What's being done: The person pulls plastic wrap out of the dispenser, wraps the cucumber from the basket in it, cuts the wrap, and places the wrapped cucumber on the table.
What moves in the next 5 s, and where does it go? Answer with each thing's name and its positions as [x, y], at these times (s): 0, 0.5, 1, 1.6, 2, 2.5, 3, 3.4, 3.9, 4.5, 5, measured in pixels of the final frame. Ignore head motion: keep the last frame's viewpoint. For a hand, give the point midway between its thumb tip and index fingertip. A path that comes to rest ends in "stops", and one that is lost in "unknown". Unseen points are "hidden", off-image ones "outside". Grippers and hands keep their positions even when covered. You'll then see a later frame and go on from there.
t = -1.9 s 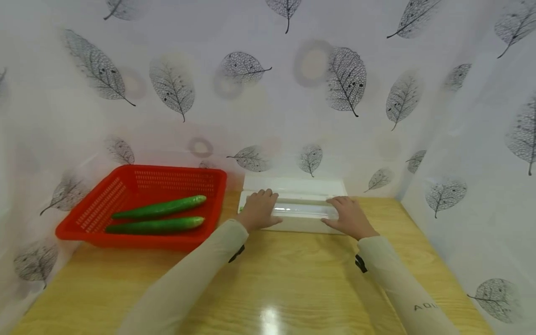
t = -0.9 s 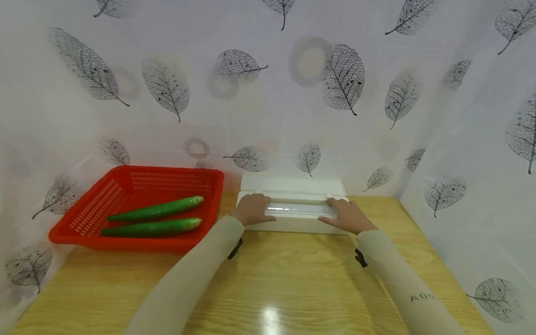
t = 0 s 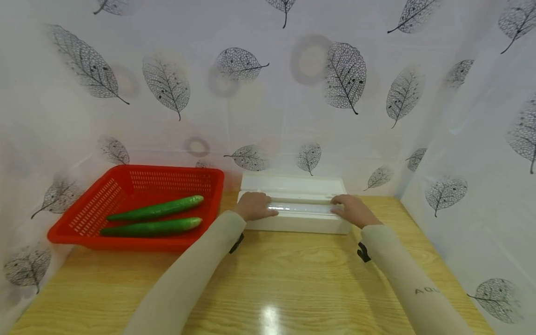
clear plastic wrap: [297, 209] [298, 207] [297, 205] [298, 203] [298, 202] [300, 200] [301, 198] [302, 196] [304, 193] [307, 192] [310, 191]
left hand: [272, 211] [265, 206] [260, 201] [261, 195] [261, 194] [261, 190] [262, 185] [263, 183] [263, 177] stops
right hand: [331, 208] [332, 207] [334, 206] [337, 202] [340, 198] [346, 193] [349, 189] [352, 186] [357, 178] [366, 175] [373, 172]

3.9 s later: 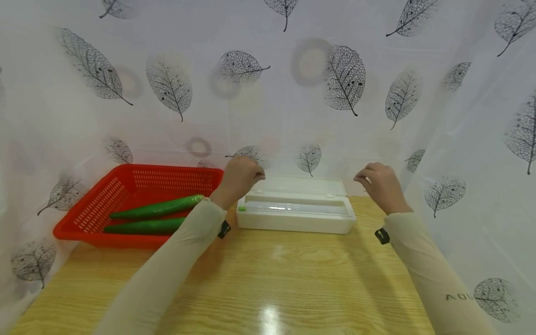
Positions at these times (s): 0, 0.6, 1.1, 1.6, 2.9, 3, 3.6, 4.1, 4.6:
clear plastic wrap: [304, 193] [307, 192] [310, 190] [313, 193] [303, 254] [302, 255] [300, 256] stops
left hand: [264, 177] [265, 174] [265, 174] [264, 184] [256, 291] [254, 292] [249, 293] [248, 294] [260, 277]
right hand: [357, 179] [365, 175] [372, 173] [381, 182] [364, 293] [362, 295] [356, 297] [349, 296] [340, 280]

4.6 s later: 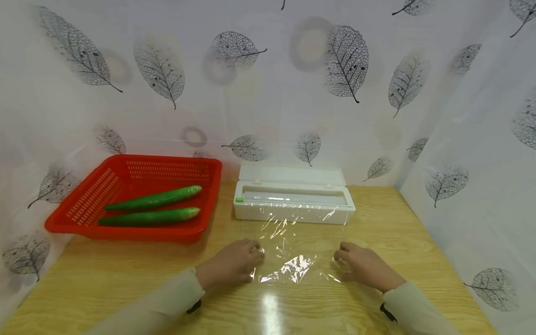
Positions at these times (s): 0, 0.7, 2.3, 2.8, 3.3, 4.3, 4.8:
green cucumber: [151, 218] [151, 218] [151, 218] [153, 218] [157, 210] [175, 192] [246, 210]
left hand: [257, 269] [256, 270] [159, 212] [150, 218] [160, 211] [188, 192] [254, 213]
right hand: [338, 272] [334, 267] [348, 195] [348, 196] [348, 196] [336, 178] [286, 204]

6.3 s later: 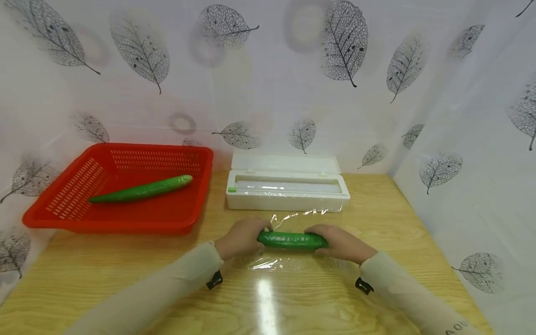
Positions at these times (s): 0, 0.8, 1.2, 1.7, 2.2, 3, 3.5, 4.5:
clear plastic wrap: [289, 235] [289, 235] [290, 235] [291, 235] [290, 224] stops
left hand: [267, 243] [275, 245] [277, 244] [278, 244] [277, 245] [277, 245] [277, 245] [279, 241]
right hand: [309, 244] [333, 254] [340, 270] [343, 263] [336, 233] [336, 227] [317, 244] [317, 240]

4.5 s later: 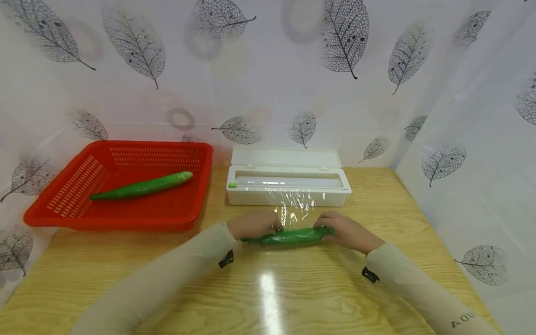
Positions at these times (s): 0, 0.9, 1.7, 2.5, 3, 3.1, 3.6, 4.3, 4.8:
green cucumber: [291, 237] [289, 238] [290, 237] [290, 233] [291, 229] [291, 228] stops
left hand: [280, 236] [258, 252] [260, 234] [274, 227] [273, 228] [275, 228] [279, 228] [276, 224] [276, 225]
right hand: [318, 235] [318, 234] [318, 233] [315, 229] [316, 227] [315, 229] [316, 229] [322, 226] [329, 225]

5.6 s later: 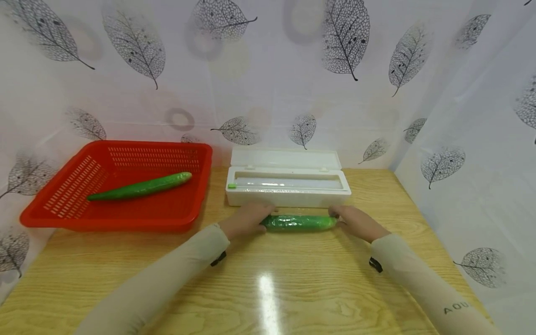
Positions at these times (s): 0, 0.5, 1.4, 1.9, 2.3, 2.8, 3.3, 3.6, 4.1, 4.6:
green cucumber: [290, 223] [290, 220] [290, 215] stops
left hand: [272, 223] [272, 220] [267, 213] [260, 209] [254, 210] [253, 209] [254, 212] [263, 213] stops
right hand: [331, 223] [332, 213] [314, 214] stops

